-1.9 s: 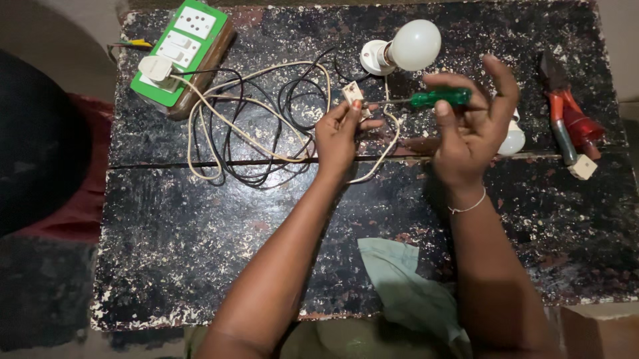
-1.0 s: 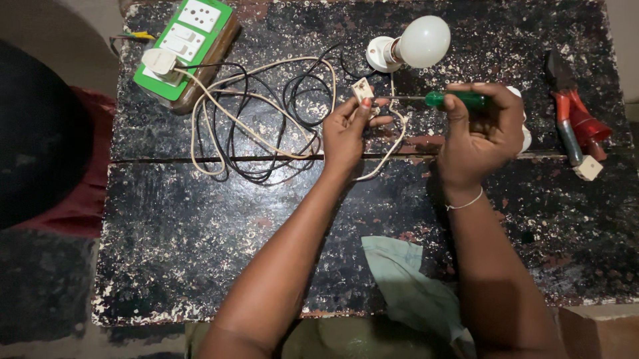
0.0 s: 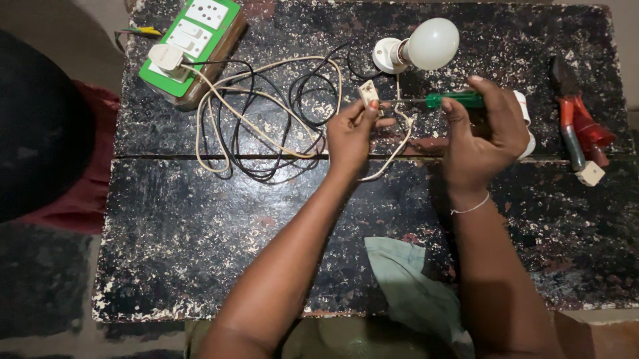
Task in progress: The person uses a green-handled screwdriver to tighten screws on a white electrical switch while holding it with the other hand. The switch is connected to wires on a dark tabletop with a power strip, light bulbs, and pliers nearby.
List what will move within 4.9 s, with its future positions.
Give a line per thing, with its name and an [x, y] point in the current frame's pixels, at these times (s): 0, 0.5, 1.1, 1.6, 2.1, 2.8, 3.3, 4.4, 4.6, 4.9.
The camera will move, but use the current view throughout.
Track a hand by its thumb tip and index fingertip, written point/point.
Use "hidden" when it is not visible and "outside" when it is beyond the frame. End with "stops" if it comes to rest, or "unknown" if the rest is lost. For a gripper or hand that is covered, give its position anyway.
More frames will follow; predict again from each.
right hand: [444, 95]/[472, 79] [450, 90]/[465, 80] [432, 102]/[464, 72] [450, 90]/[480, 72] [446, 95]/[470, 69] [453, 89]/[480, 64] [451, 91]/[476, 62] [446, 92]/[470, 78] [450, 90]/[469, 78] [453, 91]/[468, 82]

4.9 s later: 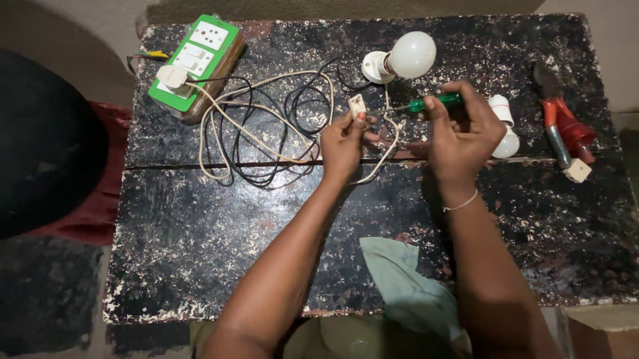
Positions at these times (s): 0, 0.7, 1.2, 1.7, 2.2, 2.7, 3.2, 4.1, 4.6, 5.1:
green-handled screwdriver: [416, 105] [418, 105] [461, 84] [422, 111] [420, 111] [419, 110] [424, 117] [422, 117] [420, 121] [416, 114]
right hand: [429, 96]/[442, 87] [429, 100]/[436, 88] [478, 89]/[503, 78] [432, 105]/[455, 95] [431, 104]/[455, 98] [430, 99]/[452, 101] [422, 110]/[427, 111] [414, 113]/[420, 114] [418, 124]/[424, 121] [418, 119]/[430, 107]

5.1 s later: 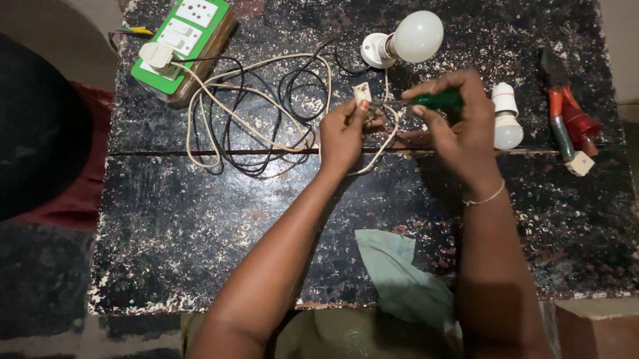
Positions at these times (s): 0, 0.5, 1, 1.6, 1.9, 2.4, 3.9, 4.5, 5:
green-handled screwdriver: [421, 101] [421, 94] [412, 89] stops
white electrical switch: [362, 98] [356, 93] stops
left hand: [365, 104]/[372, 99] [359, 100]/[366, 97] [354, 99]/[362, 96] [354, 96]/[363, 93] [354, 97]/[363, 93] [353, 93]/[361, 88] [356, 93]/[364, 87] stops
right hand: [424, 106]/[437, 94] [440, 86]/[443, 73] [434, 89]/[452, 68] [436, 88]/[454, 68] [446, 90]/[459, 67] [443, 84]/[454, 66] [440, 88]/[456, 64] [435, 85]/[453, 64] [440, 85]/[452, 71]

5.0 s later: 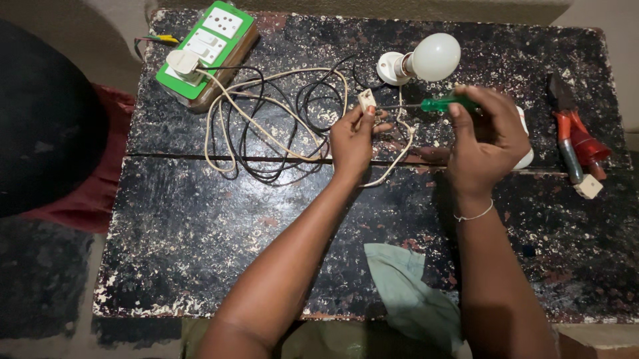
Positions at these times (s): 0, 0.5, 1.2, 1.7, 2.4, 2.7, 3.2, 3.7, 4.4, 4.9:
green-handled screwdriver: [428, 105] [505, 90] [447, 90] stops
white electrical switch: [367, 103] [376, 102] [387, 106] stops
left hand: [371, 110]/[376, 105] [374, 104]/[385, 104] [393, 111]/[390, 105] [392, 116]/[387, 104] stops
right hand: [456, 100]/[468, 87] [493, 98]/[512, 102] [432, 106]/[430, 100] [409, 115]/[409, 110] stops

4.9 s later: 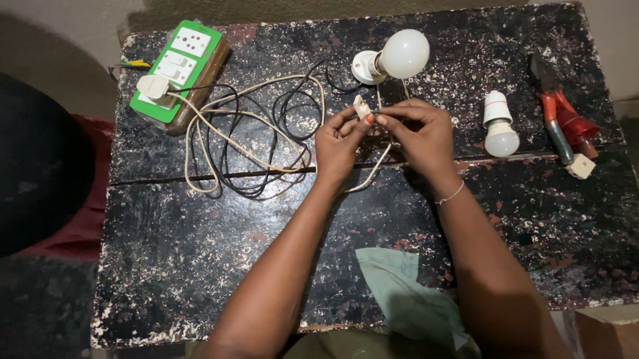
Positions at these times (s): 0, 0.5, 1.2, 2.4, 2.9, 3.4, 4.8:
right hand: [382, 120]/[382, 112] [382, 121]/[381, 113] [381, 119]/[390, 91] [401, 122]/[409, 106] [404, 102]/[406, 94] [383, 119]/[383, 111] [383, 119]/[385, 106]

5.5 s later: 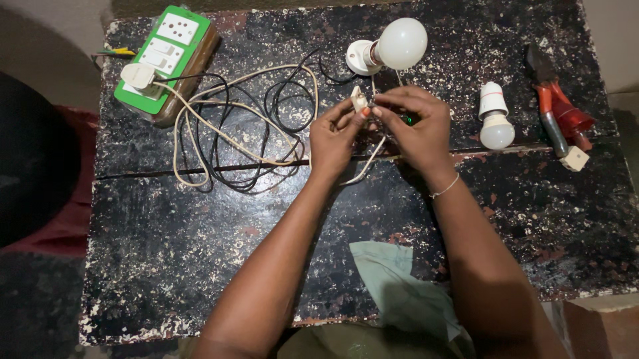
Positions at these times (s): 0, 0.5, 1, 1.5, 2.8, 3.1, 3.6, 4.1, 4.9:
white electrical switch: [359, 101] [361, 101] [360, 101] [352, 101] [352, 105] [350, 102] [349, 104] [364, 100] [404, 96]
left hand: [365, 113]/[361, 98] [365, 113]/[362, 98] [365, 112]/[361, 98] [354, 105]/[360, 99] [353, 106]/[359, 99] [344, 103]/[358, 99] [337, 102]/[357, 94] [357, 113]/[361, 100] [330, 276]/[329, 267]
right hand: [380, 111]/[378, 99] [378, 111]/[376, 100] [383, 110]/[379, 101] [400, 105]/[402, 98] [390, 184]/[387, 179] [406, 118]/[404, 109] [399, 104]/[402, 98] [372, 115]/[376, 98] [420, 104]/[410, 93]

